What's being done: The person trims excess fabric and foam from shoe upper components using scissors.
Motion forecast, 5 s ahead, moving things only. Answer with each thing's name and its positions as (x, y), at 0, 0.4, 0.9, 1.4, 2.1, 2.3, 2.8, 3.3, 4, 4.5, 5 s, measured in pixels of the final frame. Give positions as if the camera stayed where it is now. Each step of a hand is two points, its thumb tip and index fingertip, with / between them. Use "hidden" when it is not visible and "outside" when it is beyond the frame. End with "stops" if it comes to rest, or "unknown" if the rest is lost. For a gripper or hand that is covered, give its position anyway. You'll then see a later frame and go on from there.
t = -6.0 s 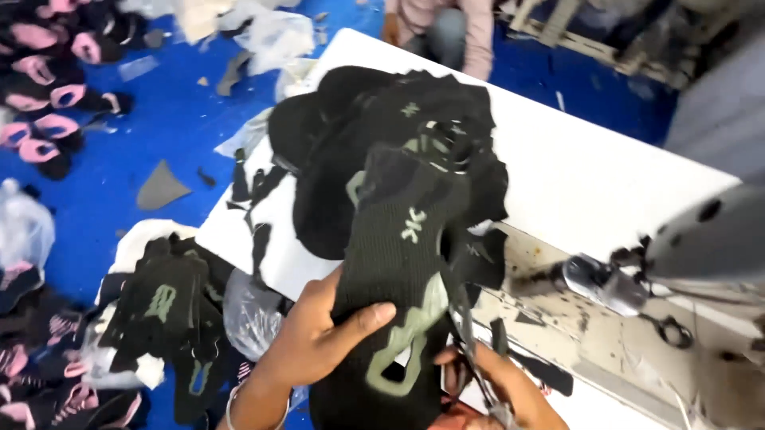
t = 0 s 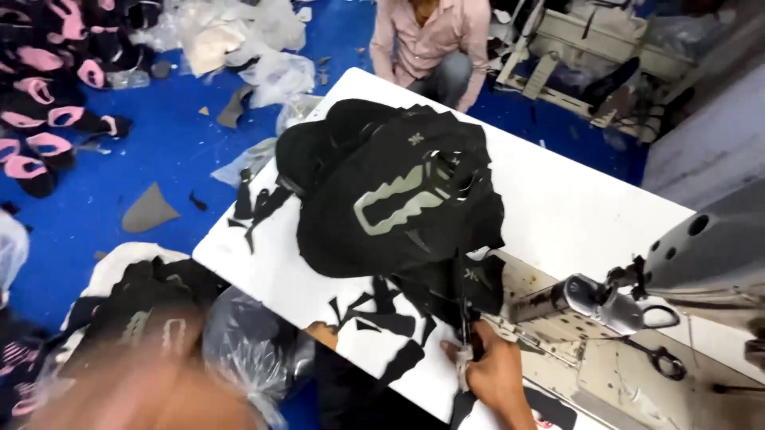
scissors with cloth-wrapped handle: (465, 328) (453, 327) (471, 308) (496, 346) outside outside outside hidden hidden (440, 375) (439, 375)
black shoe upper with green trim: (392, 203) (392, 203) (349, 232) (335, 238) (417, 281) (402, 280) (405, 291) (395, 295) (401, 300) (404, 299) (416, 295)
left hand: (247, 171)/(232, 172) (409, 271)/(429, 278) (302, 298)/(306, 304) (299, 273)/(281, 223) (397, 346)/(392, 305) (398, 356)/(395, 326) (405, 367)/(400, 338) (401, 372)/(399, 350) (390, 377)/(393, 358) (377, 362)/(378, 350) (385, 348)/(382, 328)
right hand: (445, 344)/(471, 343) (436, 345)/(457, 340) (446, 328)/(464, 325) (462, 355)/(475, 347) outside/(455, 383) outside/(458, 390) (430, 414)/(430, 399) (440, 401)/(427, 392) unknown

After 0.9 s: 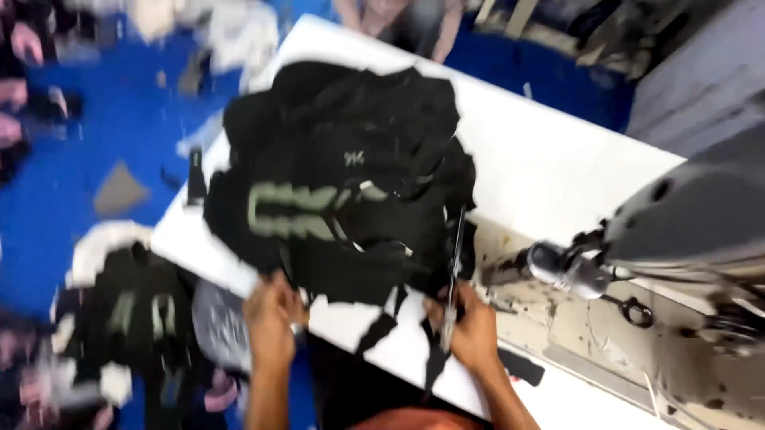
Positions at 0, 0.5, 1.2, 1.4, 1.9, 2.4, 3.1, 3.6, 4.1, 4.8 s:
scissors with cloth-wrapped handle: (453, 293) (478, 329) outside outside outside hidden hidden (423, 359) (423, 359) (432, 339)
black shoe upper with green trim: (329, 221) (297, 225) (385, 266) (373, 266) (378, 277) (370, 281) (375, 286) (380, 284) (389, 280) (417, 244)
left hand: (285, 288)/(290, 294) (267, 262)/(248, 213) (374, 331)/(369, 291) (377, 341)/(374, 312) (385, 352)/(380, 324) (382, 357)/(381, 335) (371, 362)/(374, 344) (359, 348)/(360, 337) (365, 334)/(362, 314) (374, 288)/(382, 261)
right hand: (428, 313)/(446, 309) (444, 338)/(458, 331) (442, 414)/(439, 366) outside/(443, 372) (420, 398)/(420, 383) (427, 384)/(415, 376) unknown

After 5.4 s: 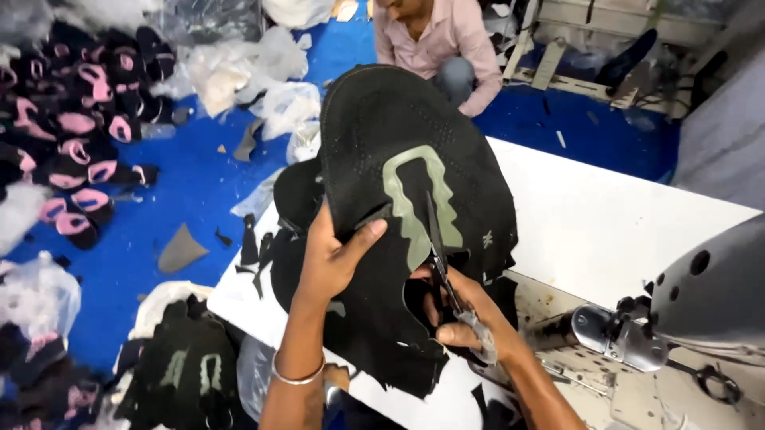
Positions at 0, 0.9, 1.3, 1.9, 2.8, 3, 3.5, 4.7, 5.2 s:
scissors with cloth-wrapped handle: (443, 272) (469, 263) (467, 280) (488, 342) (504, 396) (501, 388) (488, 389) (458, 377) (466, 379)
black shoe upper with green trim: (416, 203) (442, 197) (438, 207) (460, 270) (464, 328) (459, 328) (457, 326) (411, 300) (426, 301)
left hand: (380, 225)/(364, 182) (409, 215)/(403, 186) (405, 225)/(397, 192) (425, 292)/(412, 242) (426, 354)/(415, 303) (422, 355)/(412, 300) (419, 356)/(413, 302) (403, 340)/(394, 327) (409, 340)/(401, 319)
right hand: (438, 332)/(413, 279) (457, 313)/(456, 260) (453, 327)/(453, 295) (478, 404)/(465, 343) outside/(494, 382) outside/(490, 390) outside/(476, 398) (456, 423)/(476, 402) outside/(479, 409)

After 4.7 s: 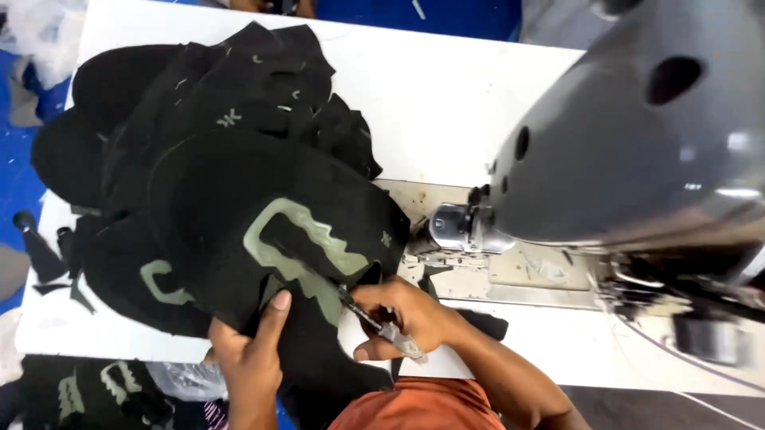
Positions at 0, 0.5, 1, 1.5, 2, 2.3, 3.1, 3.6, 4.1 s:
scissors with cloth-wrapped handle: (355, 306) (364, 304) (387, 318) (391, 288) (401, 300) (397, 296) (379, 296) (356, 268) (346, 277)
black shoe upper with green trim: (287, 245) (301, 241) (306, 252) (312, 229) (313, 221) (310, 234) (295, 237) (268, 223) (281, 233)
left hand: (289, 291)/(277, 279) (293, 291)/(279, 271) (281, 281)/(277, 259) (297, 260)/(298, 252) (299, 255)/(300, 252) (290, 262)/(292, 250) (287, 265)/(287, 252) (255, 252)/(259, 248) (265, 261)/(265, 255)
right hand: (362, 350)/(378, 323) (369, 355)/(382, 327) (381, 359)/(397, 332) (386, 342)/(368, 299) (393, 315)/(368, 286) (384, 335)/(365, 290) (380, 323)/(353, 295) (344, 312)/(334, 277) (352, 350)/(314, 269)

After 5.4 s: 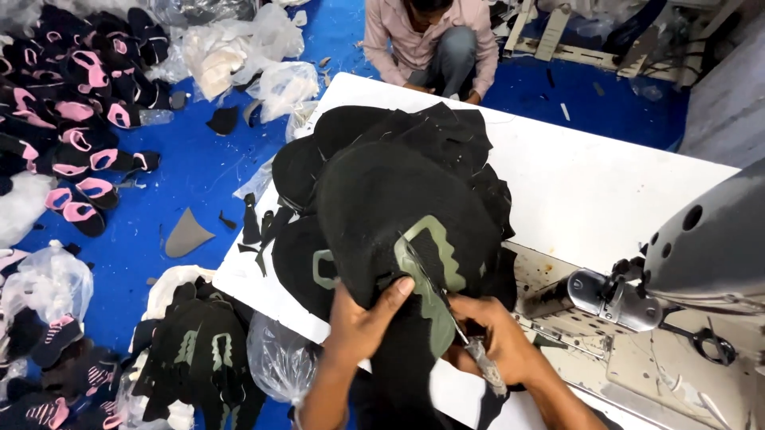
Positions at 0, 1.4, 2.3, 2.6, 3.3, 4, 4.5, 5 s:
scissors with cloth-wrapped handle: (452, 317) (448, 325) (448, 328) (443, 318) (434, 295) (455, 339) (461, 368) (480, 365)
black shoe upper with green trim: (412, 257) (421, 269) (418, 274) (409, 266) (410, 273) (418, 259) (410, 268) (412, 295)
left hand: (411, 285)/(408, 278) (396, 261)/(380, 221) (387, 275)/(374, 245) (388, 274)/(368, 248) (388, 279)/(377, 261) (368, 279)/(367, 256) (371, 297)/(361, 274) (369, 299)/(352, 263)
right hand: (457, 356)/(431, 322) (445, 365)/(439, 330) (449, 378)/(420, 309) (442, 373)/(419, 322) (448, 357)/(432, 311) (447, 373)/(446, 351) (426, 376)/(428, 360) (463, 412)/(459, 393)

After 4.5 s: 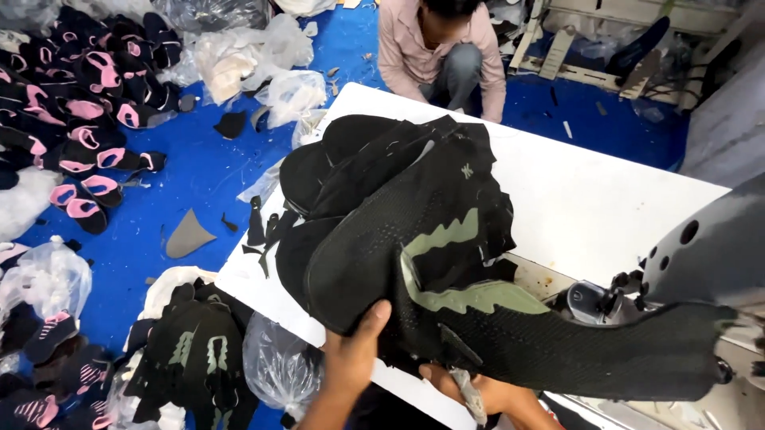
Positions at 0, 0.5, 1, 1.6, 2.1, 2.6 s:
scissors with cloth-wrapped handle: (464, 385) (482, 383) (475, 390) (492, 398) (474, 396) (493, 393)
black shoe upper with green trim: (418, 281) (423, 306) (416, 308) (421, 323) (393, 329) (409, 295)
left hand: (379, 307)/(369, 284) (381, 309)/(365, 272) (373, 307)/(351, 278) (394, 312)/(379, 267) (353, 321)/(335, 283) (366, 315)/(357, 293)
right hand: (429, 391)/(431, 375) outside/(460, 411) (449, 405)/(453, 398) outside/(466, 408) (456, 410)/(445, 384) (468, 393)/(457, 344)

